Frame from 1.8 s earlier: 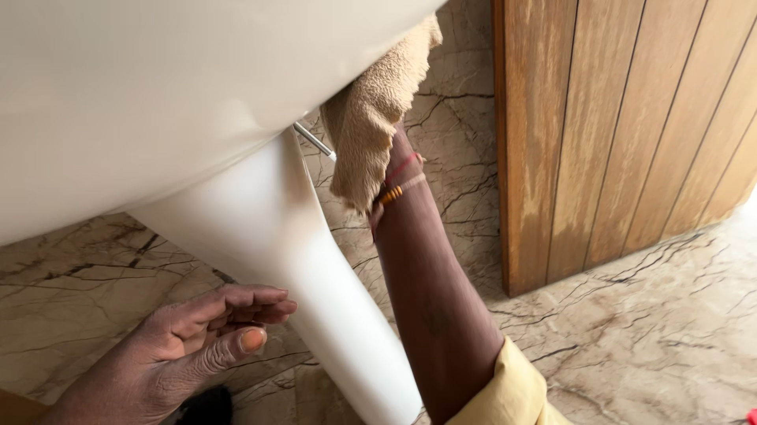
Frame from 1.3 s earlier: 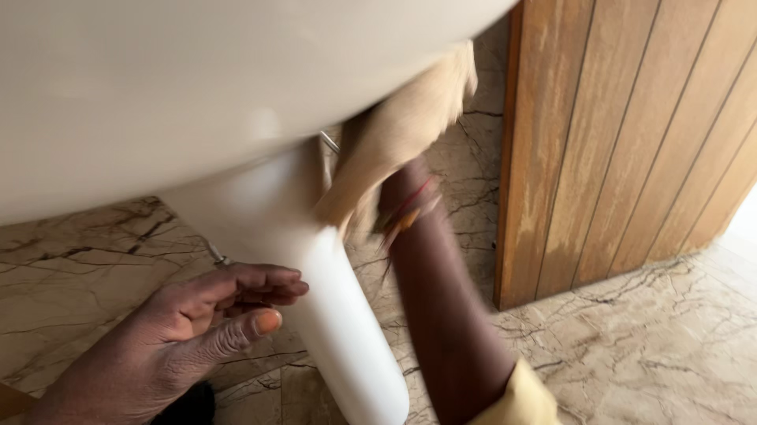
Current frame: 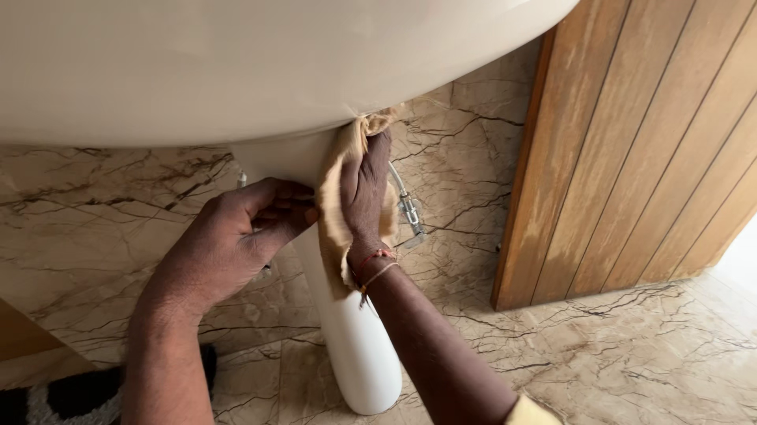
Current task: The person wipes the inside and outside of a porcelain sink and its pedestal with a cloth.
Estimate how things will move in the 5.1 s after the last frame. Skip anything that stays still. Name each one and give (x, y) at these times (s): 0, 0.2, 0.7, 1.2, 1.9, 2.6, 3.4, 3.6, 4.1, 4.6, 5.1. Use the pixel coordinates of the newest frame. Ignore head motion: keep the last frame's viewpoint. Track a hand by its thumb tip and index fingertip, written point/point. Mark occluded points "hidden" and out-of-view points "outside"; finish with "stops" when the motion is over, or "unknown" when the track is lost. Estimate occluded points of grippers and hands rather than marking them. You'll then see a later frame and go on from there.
beige cleaning cloth: (341, 195) (351, 262) (357, 281) (361, 300) (330, 278) (322, 297) (314, 290) (327, 267) (331, 248) (325, 248) (323, 298)
left hand: (305, 219)/(312, 209) (303, 217)/(305, 202) (303, 223)/(298, 221) (300, 216)/(294, 221) (296, 219)/(290, 225) (287, 235)/(286, 234) (299, 241)/(298, 238) (290, 244)/(290, 244) (285, 241)/(285, 243) (291, 243)/(286, 247) (285, 247)/(285, 248)
right hand: (349, 142)/(348, 135) (352, 216)/(347, 211) (362, 236)/(356, 223) (383, 261)/(368, 249) (332, 260)/(358, 232) (314, 271)/(371, 231) (301, 271)/(359, 230) (308, 258)/(368, 223) (319, 221)/(383, 184) (306, 233)/(377, 191) (312, 278)/(365, 239)

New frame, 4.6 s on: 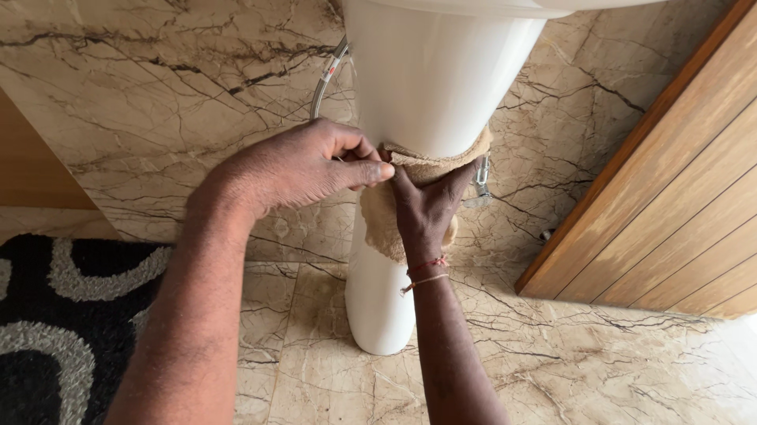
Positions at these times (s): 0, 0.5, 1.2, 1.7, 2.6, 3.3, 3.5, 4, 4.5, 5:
beige cleaning cloth: (396, 195) (377, 245) (382, 237) (407, 266) (371, 150) (329, 84) (347, 134) (327, 80) (313, 90) (306, 91)
left hand: (390, 173)/(374, 178) (386, 176)/(374, 179) (389, 196)/(371, 204) (407, 271)/(408, 271) (445, 177)/(394, 141) (392, 101)/(337, 93) (383, 121)/(380, 108) (387, 58)/(339, 48) (352, 80)/(335, 53) (367, 97)/(368, 85)
right hand: (386, 173)/(464, 151) (374, 222)/(432, 198) (385, 203)/(442, 177) (395, 208)/(421, 209) (430, 199)/(420, 175) (482, 196)/(439, 145) (484, 198)/(447, 152) (511, 183)/(469, 128) (540, 168)/(502, 110) (557, 171)/(517, 102)

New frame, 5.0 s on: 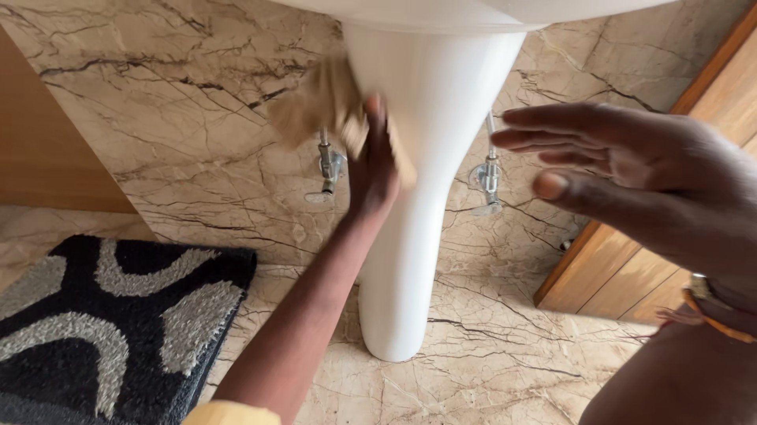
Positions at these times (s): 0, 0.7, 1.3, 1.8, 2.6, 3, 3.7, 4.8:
beige cleaning cloth: (331, 109) (344, 162) (350, 148) (337, 138) (381, 229) (373, 243) (390, 227) (375, 259)
left hand: (386, 113)/(389, 101) (323, 114)/(327, 112) (361, 189)/(375, 173) (345, 136)/(328, 108) (383, 212)/(379, 206) (390, 227)/(374, 208) (417, 235)/(360, 189) (408, 279)/(369, 223)
right hand: (546, 183)/(516, 119) (545, 173)/(515, 112) (532, 177)/(501, 123) (515, 183)/(486, 131) (499, 187)/(472, 141) (502, 191)/(478, 146) (493, 181)/(472, 133) (484, 179)/(464, 131)

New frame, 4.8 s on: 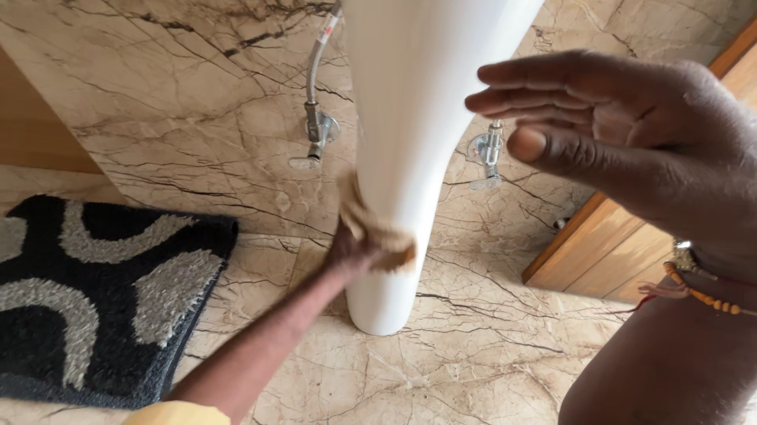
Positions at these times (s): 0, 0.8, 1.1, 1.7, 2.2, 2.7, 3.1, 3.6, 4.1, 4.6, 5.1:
beige cleaning cloth: (373, 227) (367, 254) (358, 295) (339, 276) (376, 274) (373, 134) (427, 151) (412, 123) (427, 82) (472, 68) (508, 41)
left hand: (406, 251)/(368, 187) (399, 292)/(388, 240) (385, 305)/(378, 266) (375, 285)/(370, 267) (386, 265)/(387, 267) (465, 167)/(417, 125) (496, 230)/(460, 141) (457, 223)/(463, 137) (465, 230)/(476, 117) (464, 120)/(485, 102) (413, 52)/(435, 75)
right hand: (528, 143)/(503, 82) (518, 161)/(494, 111) (501, 169)/(479, 116) (494, 165)/(472, 113) (491, 149)/(474, 85) (528, 154)/(489, 91) (539, 151)/(507, 87) (521, 163)/(477, 118) (485, 151)/(468, 134) (459, 119)/(498, 63) (453, 64)/(572, 28)

